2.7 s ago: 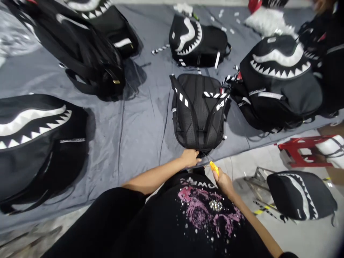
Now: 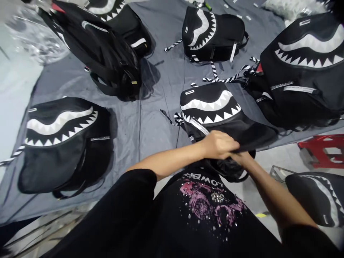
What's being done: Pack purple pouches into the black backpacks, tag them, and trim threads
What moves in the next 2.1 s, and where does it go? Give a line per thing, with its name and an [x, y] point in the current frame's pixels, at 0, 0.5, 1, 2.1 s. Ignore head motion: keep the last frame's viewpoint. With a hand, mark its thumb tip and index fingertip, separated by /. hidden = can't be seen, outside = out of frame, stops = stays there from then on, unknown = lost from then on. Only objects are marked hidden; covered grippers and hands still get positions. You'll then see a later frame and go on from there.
black shark-mouth backpack: [218, 125] [210, 122] [207, 122] [214, 119]
left hand: [239, 154]/[235, 149] [221, 129]/[215, 129] [212, 115]/[208, 121] [214, 117]/[209, 121]

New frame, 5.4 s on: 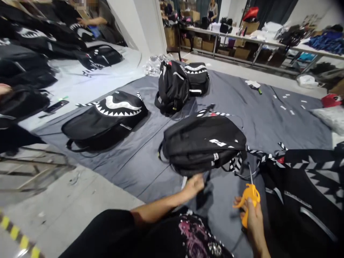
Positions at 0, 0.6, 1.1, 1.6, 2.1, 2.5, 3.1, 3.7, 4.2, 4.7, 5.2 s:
orange air blow gun: [250, 199] [216, 157] [201, 162] [227, 173] [243, 179] [213, 216] [211, 200] [210, 233] [203, 180] [220, 197] [198, 226]
black shark-mouth backpack: [203, 145] [183, 156] [185, 153] [183, 154] [190, 156] [194, 154] [198, 149] [195, 148] [197, 146] [198, 149] [201, 148]
left hand: [207, 176]/[205, 174] [171, 169]/[170, 155] [168, 151]/[176, 162] [193, 196]/[195, 172] [195, 175]/[197, 169] [167, 163]/[170, 165] [171, 152]/[182, 161] [173, 162]/[174, 166] [190, 195]/[189, 199] [180, 195]/[182, 187] [186, 204]/[190, 194]
right hand: [248, 196]/[245, 195] [212, 159]/[215, 161] [198, 162]/[204, 161] [226, 171]/[232, 169] [237, 188]/[243, 185] [212, 226]/[218, 227] [206, 207]/[212, 208] [201, 234]/[208, 232] [194, 183]/[199, 179] [209, 202]/[213, 197] [195, 233]/[200, 232]

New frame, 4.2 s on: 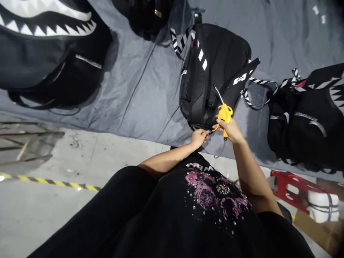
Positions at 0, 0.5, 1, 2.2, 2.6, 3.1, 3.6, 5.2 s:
orange air blow gun: [225, 115] [242, 126] [220, 150] hidden [232, 155] [230, 157] [228, 160] [242, 127]
black shark-mouth backpack: [215, 75] [220, 79] [221, 79] [220, 84] [241, 73] [213, 101] [213, 94] [207, 78]
left hand: [208, 131]/[207, 135] [200, 132]/[199, 126] [205, 138]/[207, 131] [204, 135]/[208, 126] [230, 104]/[223, 106] [190, 145]/[187, 138] [193, 109]/[199, 105] [226, 98]/[222, 102]
right hand: [216, 118]/[218, 116] [232, 132]/[233, 129] [219, 153]/[221, 152] unknown

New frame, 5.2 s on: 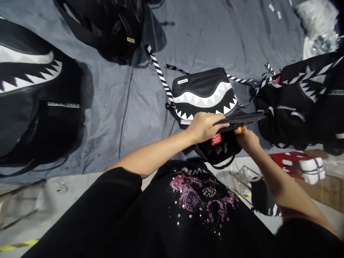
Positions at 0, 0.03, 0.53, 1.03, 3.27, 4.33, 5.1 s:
orange air blow gun: [239, 130] [238, 131] [216, 140] [220, 134] hidden [248, 135] [176, 87]
black shark-mouth backpack: [209, 113] [209, 113] [208, 113] [216, 109] [245, 100] stops
black shark-mouth backpack: [102, 27] [102, 27] [102, 27] [102, 27] outside [173, 118] [149, 117]
left hand: [226, 121]/[222, 122] [227, 123]/[222, 124] [227, 121]/[223, 123] [221, 118]/[215, 118] outside [190, 171]/[189, 163] [140, 133]/[142, 126]
right hand: [232, 133]/[236, 133] [234, 129]/[237, 130] [215, 148]/[218, 146] [217, 136]/[219, 136] unknown

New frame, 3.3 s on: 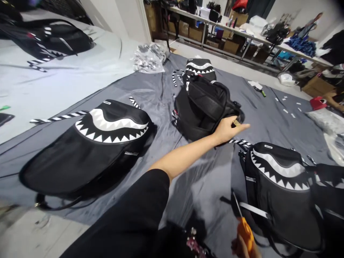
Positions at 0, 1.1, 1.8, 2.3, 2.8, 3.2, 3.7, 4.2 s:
orange air blow gun: hidden [299, 256] [219, 168] [214, 187] [265, 202] [260, 190] [253, 249] [232, 221]
black shark-mouth backpack: [204, 109] [223, 214] [199, 201] [197, 188] [200, 188] [207, 195] [209, 184] [214, 182]
left hand: [243, 121]/[231, 125] outside [176, 204]/[177, 194] [175, 187]/[180, 197] [218, 215]/[217, 197] [211, 202]/[209, 191] [171, 191]/[180, 192] [177, 187]/[196, 191]

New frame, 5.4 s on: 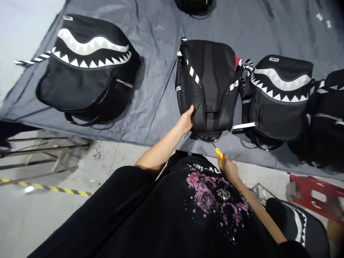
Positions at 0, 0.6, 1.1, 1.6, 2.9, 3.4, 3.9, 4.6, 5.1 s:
orange air blow gun: [219, 154] [220, 154] [237, 154] [238, 150] hidden hidden [228, 132] [233, 127] [255, 128]
black shark-mouth backpack: [209, 87] [206, 85] [214, 85] [214, 95] [214, 79] [205, 77] [210, 83] [219, 90] [212, 92]
left hand: [194, 106]/[201, 110] [210, 148]/[211, 140] [218, 112]/[226, 94] [215, 141]/[212, 139] [214, 90]/[223, 90] [219, 88]/[219, 93] [223, 90]/[221, 96] [224, 98]/[219, 100] [223, 158]/[225, 160]
right hand: [218, 159]/[222, 159] [220, 162]/[224, 162] [233, 156]/[233, 154] [235, 153]/[234, 151] unknown

